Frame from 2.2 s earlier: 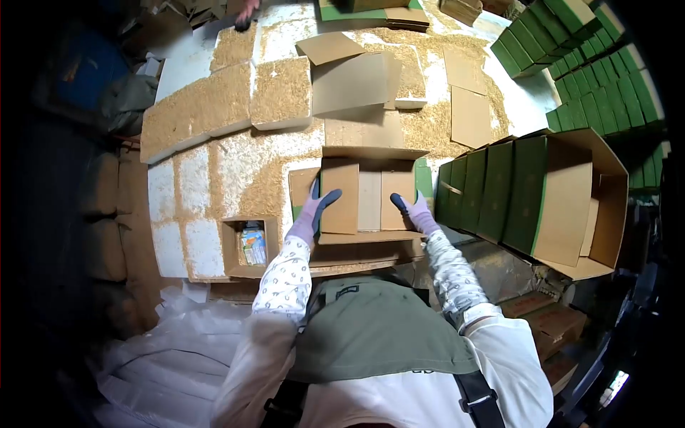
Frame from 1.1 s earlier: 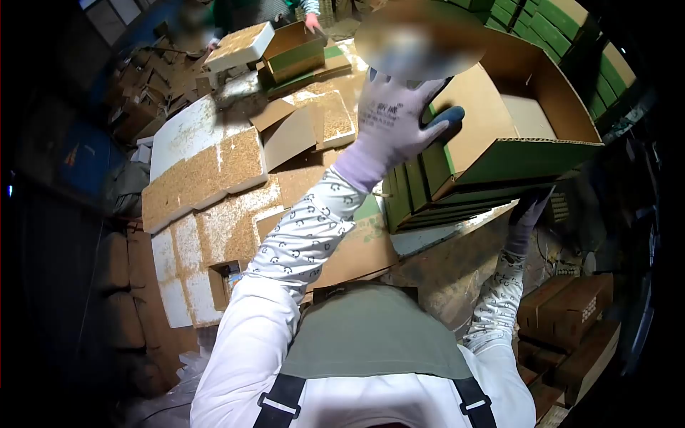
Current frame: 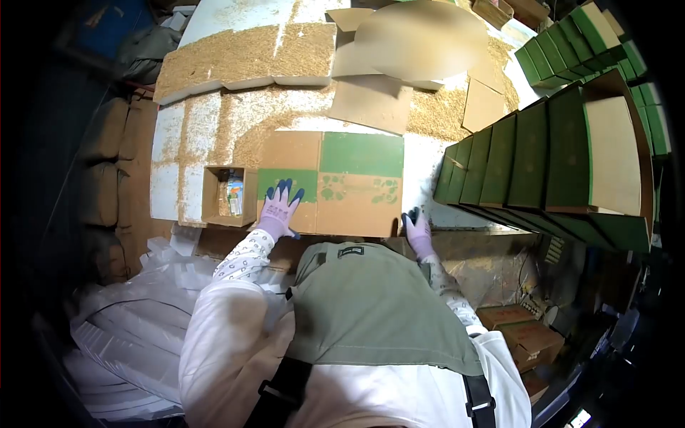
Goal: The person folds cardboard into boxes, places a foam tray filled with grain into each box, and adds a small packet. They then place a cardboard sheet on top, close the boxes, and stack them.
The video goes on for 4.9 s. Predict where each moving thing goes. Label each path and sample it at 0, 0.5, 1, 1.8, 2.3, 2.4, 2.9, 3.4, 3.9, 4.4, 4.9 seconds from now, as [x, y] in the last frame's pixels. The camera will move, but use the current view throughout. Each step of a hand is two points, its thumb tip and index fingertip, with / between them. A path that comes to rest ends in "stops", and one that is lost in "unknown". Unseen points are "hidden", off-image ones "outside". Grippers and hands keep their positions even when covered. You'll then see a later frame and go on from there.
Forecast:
green and brown cardboard box: [332, 183] [318, 195] [335, 182] [349, 170] [347, 159] [352, 160] [352, 161] [348, 215] [355, 162] stops
white foam tray of grain: [303, 52] [303, 52] [303, 52] [303, 52] [305, 53] [307, 54] [312, 60] [359, 147] [359, 164] [348, 164] [348, 164]
cardboard sheet: [348, 59] [348, 59] [348, 59] [348, 59] [348, 59] [348, 59] [348, 59] [348, 59] [348, 59] [354, 68] [389, 52]
left hand: [299, 233]/[300, 192] [281, 198]/[272, 189] [328, 163]/[351, 142] [335, 200]/[330, 183] [312, 77]/[305, 81] [322, 81]/[314, 81] [291, 65]/[289, 70] [299, 137]/[314, 136] [327, 170]/[308, 160] [230, 198]/[220, 192] [214, 173]/[213, 174]
right hand: [405, 217]/[412, 211] [411, 131]/[415, 147] [406, 201]/[386, 180] [373, 216]/[373, 203] [402, 170]/[419, 147] [402, 170]/[421, 148] [403, 163]/[419, 147] [421, 158]/[408, 150] [423, 134]/[425, 126] [377, 78]/[371, 66] [421, 77]/[421, 63]

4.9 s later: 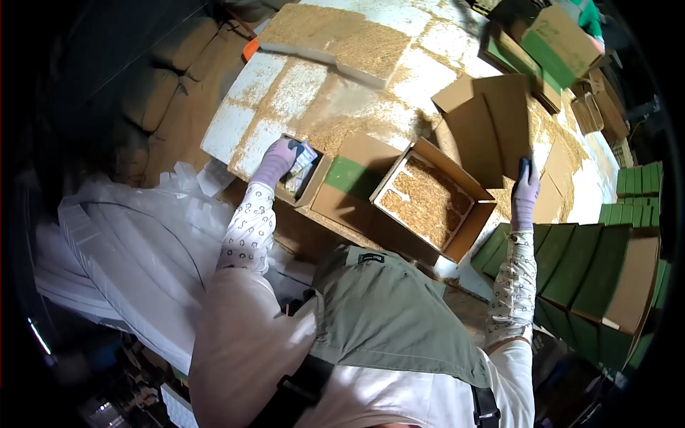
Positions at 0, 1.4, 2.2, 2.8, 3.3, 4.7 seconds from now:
green and brown cardboard box: [433, 200] [437, 209] [451, 215] [645, 311] [633, 331] [631, 311]
green and brown cardboard box: [359, 187] [359, 187] [359, 187] [359, 187] [359, 187] [415, 212]
cardboard sheet: [503, 123] [436, 202] [433, 214] [653, 196] hidden hidden
left hand: [299, 145]/[296, 144] [412, 177]/[403, 155] [423, 192]/[417, 172] unknown
right hand: [524, 163]/[528, 151] [433, 223]/[448, 200] [469, 223]/[465, 224] [604, 354]/[613, 357] [574, 370]/[582, 378] [448, 251]/[442, 233]

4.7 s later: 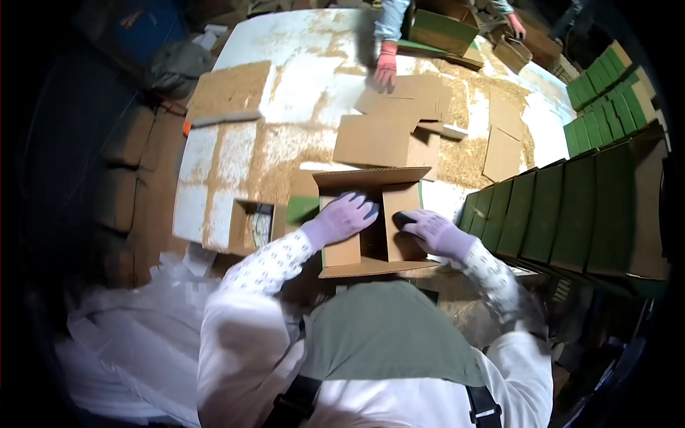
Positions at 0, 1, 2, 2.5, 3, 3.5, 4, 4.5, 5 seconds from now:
green and brown cardboard box: [372, 223] [361, 206] [375, 210] [362, 246] [373, 200] stops
white foam tray of grain: [242, 91] [242, 91] [261, 125] [376, 192] [373, 199] [371, 203] [371, 203] [371, 203] hidden
cardboard sheet: [372, 140] [372, 140] [372, 140] [372, 140] [372, 140] [367, 142] [368, 140] [411, 115] [368, 194]
small printed packet: hidden hidden hidden hidden hidden [258, 217] [258, 218] [253, 208] [309, 174]
left hand: [361, 218]/[368, 211] [342, 188]/[329, 155] [230, 142]/[237, 138] [332, 188]/[338, 177] [340, 203]/[332, 197] [260, 220]/[250, 217] [251, 225]/[247, 218] [241, 212]/[238, 210] [323, 191]/[310, 176]
right hand: [415, 245]/[403, 231] [405, 216]/[415, 190] [417, 204]/[425, 199] [427, 204]/[417, 199] [411, 147]/[414, 132] [399, 144]/[386, 133] [391, 143]/[390, 116] [435, 126]/[434, 111] [387, 230]/[377, 216]

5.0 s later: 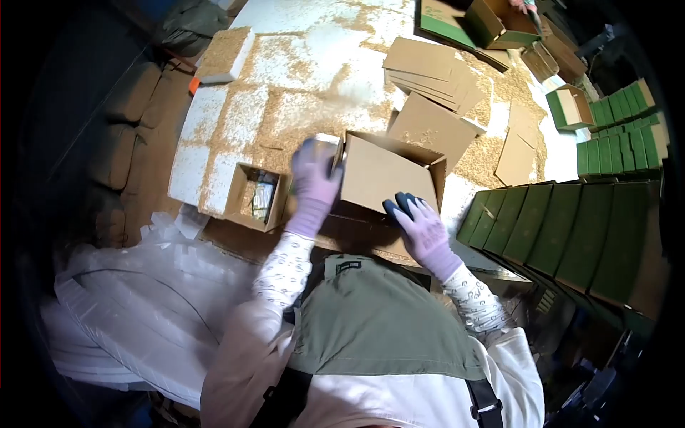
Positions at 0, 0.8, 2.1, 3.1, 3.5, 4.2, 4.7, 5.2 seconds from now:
green and brown cardboard box: [387, 184] [412, 182] [655, 265] [651, 256] stops
green and brown cardboard box: [348, 225] [348, 225] [348, 225] [356, 205] [366, 205] [409, 224] [423, 197] [396, 175]
cardboard sheet: [386, 178] [408, 176] hidden hidden hidden hidden hidden hidden
small printed packet: [325, 147] [427, 200] hidden hidden hidden hidden hidden hidden
left hand: [338, 167]/[327, 149] [355, 178]/[357, 166] [596, 282]/[612, 229] [321, 242]/[330, 204] [321, 233]/[332, 203] [365, 191]/[351, 187] [412, 174]/[419, 127] [355, 240]/[354, 229]
right hand: [405, 219]/[397, 204] [466, 200]/[450, 199] [624, 325]/[630, 318] [420, 223]/[424, 236] [435, 218]/[427, 227] [433, 210]/[445, 206] [425, 236]/[445, 199] [400, 225]/[409, 216]

